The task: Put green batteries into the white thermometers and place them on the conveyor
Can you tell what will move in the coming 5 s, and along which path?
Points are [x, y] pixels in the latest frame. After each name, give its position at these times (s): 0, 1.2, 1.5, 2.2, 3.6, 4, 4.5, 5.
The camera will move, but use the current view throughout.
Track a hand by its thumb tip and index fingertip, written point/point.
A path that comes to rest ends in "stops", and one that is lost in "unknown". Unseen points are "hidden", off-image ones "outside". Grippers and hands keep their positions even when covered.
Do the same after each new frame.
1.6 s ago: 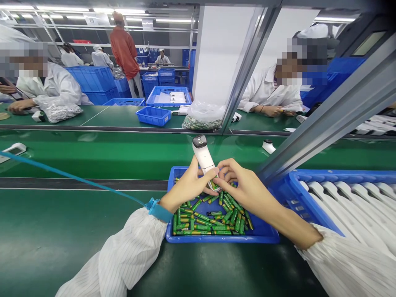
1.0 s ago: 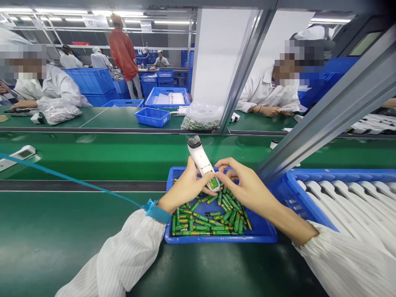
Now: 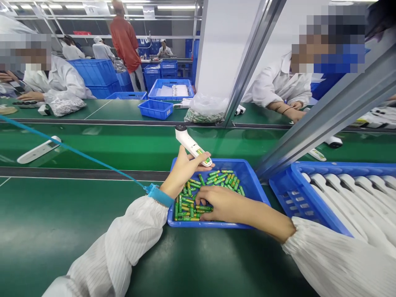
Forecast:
white thermometer: [193, 146] [196, 149] [197, 147] [154, 140] [186, 136] stops
white thermometer: [39, 150] [39, 150] [39, 150] [39, 150] [205, 130] [207, 139] [194, 139] [197, 142]
pair of green batteries: [200, 153] [203, 159] [203, 158] [157, 147] hidden [213, 145] stops
pair of green batteries: hidden hidden [208, 202] [215, 167] [208, 201] [223, 207] [239, 207] [228, 205]
left hand: [211, 153]/[197, 145] [214, 158]/[202, 149] [214, 157]/[201, 147] [159, 143]/[159, 144] [186, 125]/[200, 128] [199, 136]/[205, 136] [201, 138]/[207, 141] [208, 144]/[209, 146]
right hand: [202, 219]/[198, 207] [207, 196]/[214, 201] [207, 204]/[213, 207] [215, 156]/[213, 160] [199, 206]/[199, 205] [225, 209]/[216, 218] [249, 215]/[237, 220] [227, 214]/[221, 216]

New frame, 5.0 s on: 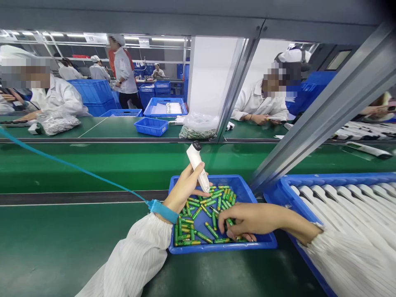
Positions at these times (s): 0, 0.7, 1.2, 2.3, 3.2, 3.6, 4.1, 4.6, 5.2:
white thermometer: [198, 167] [199, 169] [203, 174] [218, 178] [212, 168] [214, 169] [209, 172] [206, 170] [168, 149]
pair of green batteries: [230, 223] [227, 188] [211, 186] [219, 198] [214, 184] [218, 185] [212, 195] [212, 191] [174, 162]
left hand: [205, 162]/[206, 163] [210, 166]/[209, 164] [216, 172]/[217, 167] [227, 219]/[230, 177] [227, 198]/[217, 169] [228, 196]/[221, 170] [224, 183]/[217, 167] [220, 182]/[209, 162] [169, 158]/[164, 151]
right hand: [229, 233]/[223, 236] [221, 199]/[221, 195] [217, 195]/[217, 198] [220, 209]/[215, 202] [228, 173]/[223, 175] [219, 184]/[218, 184] [213, 192]/[216, 179] [215, 182]/[217, 173] [235, 212]/[233, 210]

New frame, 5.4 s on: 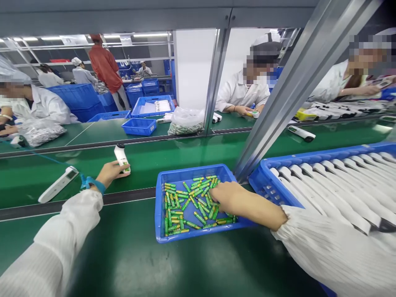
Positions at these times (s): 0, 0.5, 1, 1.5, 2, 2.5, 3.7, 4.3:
white thermometer: [59, 185] [76, 175] [97, 163] [169, 159] [174, 161] [172, 162] [167, 166] [174, 158]
pair of green batteries: hidden hidden [201, 190] [198, 177] [209, 180] hidden hidden [194, 172]
left hand: [132, 164]/[129, 163] [96, 175]/[83, 173] [111, 158]/[109, 160] [171, 150]/[180, 151] [177, 153]/[183, 152] [181, 154]/[188, 159] [180, 159]/[185, 160] [200, 184]/[189, 154]
right hand: [226, 210]/[218, 204] [215, 194]/[212, 190] [201, 194]/[204, 196] [198, 181]/[202, 180] [207, 181]/[206, 182] [200, 211]/[200, 220] unknown

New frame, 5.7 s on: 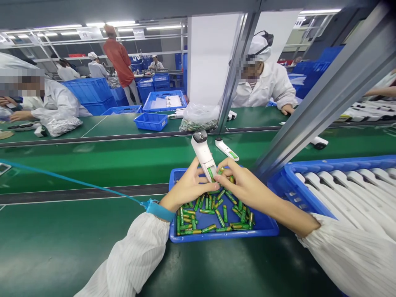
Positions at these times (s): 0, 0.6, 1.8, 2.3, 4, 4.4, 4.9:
white thermometer: [205, 157] [203, 163] [220, 172] [226, 177] [220, 167] [162, 150] [160, 154]
pair of green batteries: [214, 173] [210, 185] [218, 187] [220, 194] [221, 183] [164, 158] [160, 160]
left hand: [223, 186]/[210, 154] [220, 173]/[214, 163] [225, 190]/[221, 166] [226, 198]/[226, 173] [223, 182]/[217, 163] [159, 150]/[159, 152] [145, 153]/[140, 155]
right hand: [214, 175]/[220, 175] [210, 183]/[216, 180] [232, 157]/[226, 154] [225, 168]/[223, 159] [232, 155]/[230, 150] [212, 222]/[211, 217] [205, 226]/[212, 222]

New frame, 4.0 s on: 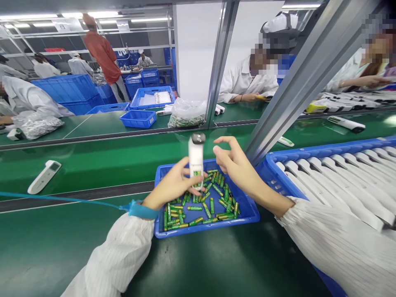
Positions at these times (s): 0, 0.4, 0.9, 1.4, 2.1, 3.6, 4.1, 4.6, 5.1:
white thermometer: [196, 161] [143, 147] [141, 152] stops
white thermometer: [45, 177] [45, 177] [45, 177] [72, 175] [175, 157] [173, 160] [176, 164] [180, 161] [157, 154]
pair of green batteries: [197, 177] [145, 156] [140, 158] stops
pair of green batteries: hidden hidden hidden [193, 192] [187, 213] [192, 175] [192, 177] [190, 178] [167, 171]
left hand: [207, 176]/[201, 158] [145, 148]/[146, 150] [131, 152]/[127, 155] [80, 171]/[76, 169] [173, 151]/[191, 154] [201, 184]/[181, 161] [205, 189]/[187, 167] [206, 187]/[191, 163] [174, 158]/[163, 154]
right hand: [213, 149]/[212, 144] [199, 216]/[198, 211] [191, 221]/[199, 216] [197, 202]/[197, 198] [187, 217]/[194, 219] [194, 178]/[195, 180] [192, 175]/[193, 177] [196, 177]/[194, 173] [192, 174]/[192, 167]

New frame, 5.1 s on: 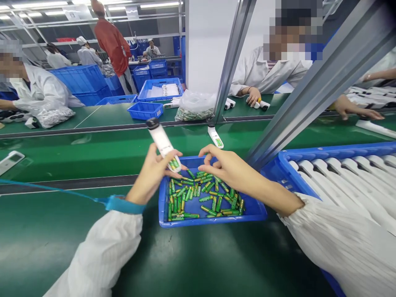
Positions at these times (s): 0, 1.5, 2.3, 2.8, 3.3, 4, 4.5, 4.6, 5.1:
white thermometer: [164, 146] [157, 136] stops
pair of green batteries: [173, 163] [158, 141] stops
green battery: hidden [197, 160] [160, 155] [177, 183] hidden hidden hidden hidden hidden
green battery: hidden hidden hidden [199, 161] [200, 165] [198, 96] hidden hidden hidden
left hand: [181, 152]/[169, 147] [204, 164]/[201, 156] [171, 136]/[174, 147] [188, 188]/[192, 186] [187, 203]/[199, 205] [194, 200]/[198, 200] [190, 201]/[199, 190] [189, 193]/[198, 184] [193, 189]/[198, 185]
right hand: [198, 168]/[199, 161] [201, 160]/[202, 161] [200, 199]/[199, 196] [198, 162]/[198, 163] [202, 156]/[208, 167] [196, 92]/[197, 95] unknown

